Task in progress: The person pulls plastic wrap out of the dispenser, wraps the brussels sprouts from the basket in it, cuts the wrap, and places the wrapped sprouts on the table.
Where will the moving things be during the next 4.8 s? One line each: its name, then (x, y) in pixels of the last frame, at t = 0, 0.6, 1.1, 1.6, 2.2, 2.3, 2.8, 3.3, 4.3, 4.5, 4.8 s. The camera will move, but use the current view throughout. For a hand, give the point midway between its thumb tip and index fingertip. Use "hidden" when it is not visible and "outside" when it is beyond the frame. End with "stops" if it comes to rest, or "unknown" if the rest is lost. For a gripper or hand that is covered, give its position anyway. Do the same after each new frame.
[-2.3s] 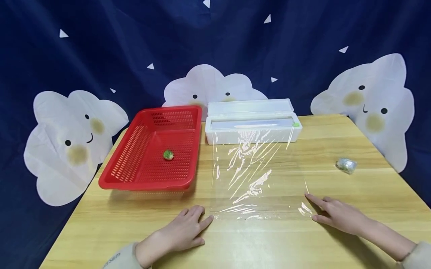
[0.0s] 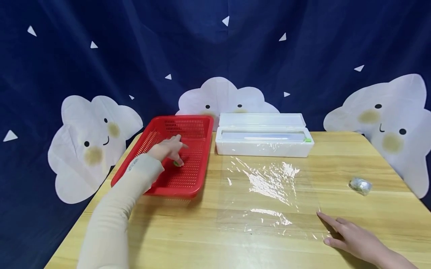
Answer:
green brussels sprout: (177, 163) (179, 162) (180, 162) (180, 158) (187, 149) (187, 147) (197, 142) (235, 156) (271, 211) (273, 213) (274, 216)
left hand: (183, 157) (178, 160) (181, 152) (180, 157) (183, 151) (184, 149) (195, 145) (233, 158) (270, 214) (271, 216) (271, 221)

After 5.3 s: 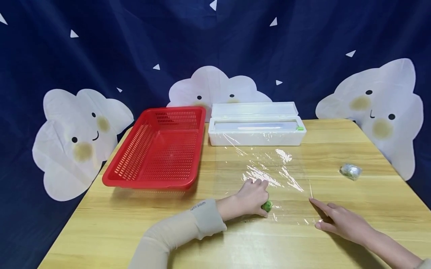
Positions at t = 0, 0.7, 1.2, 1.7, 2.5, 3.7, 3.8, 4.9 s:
left hand: (263, 213) (224, 223) (216, 224) (217, 219) (217, 207) (215, 194) stops
right hand: (312, 214) (313, 213) (319, 213) (313, 222) (312, 212) (309, 203) (308, 203) (315, 200)

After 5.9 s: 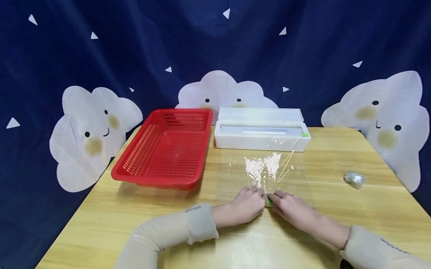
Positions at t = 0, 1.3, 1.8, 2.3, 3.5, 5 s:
clear plastic wrap sheet: (265, 175) (264, 170) (263, 167) (263, 166) (263, 164) (261, 160)
green brussels sprout: (269, 201) (266, 193) (267, 188) (268, 183) (266, 179) (264, 169)
left hand: (262, 203) (263, 194) (267, 191) (265, 192) (261, 191) (261, 178)
right hand: (270, 203) (267, 197) (266, 185) (267, 185) (268, 182) (267, 165)

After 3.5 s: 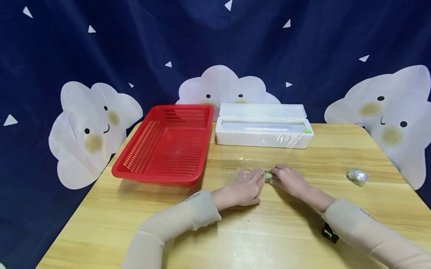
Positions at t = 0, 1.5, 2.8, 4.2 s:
green brussels sprout: (268, 176) (266, 166) (265, 156) hidden
left hand: (263, 188) (263, 175) (262, 165) unknown
right hand: (270, 179) (269, 163) (268, 155) unknown

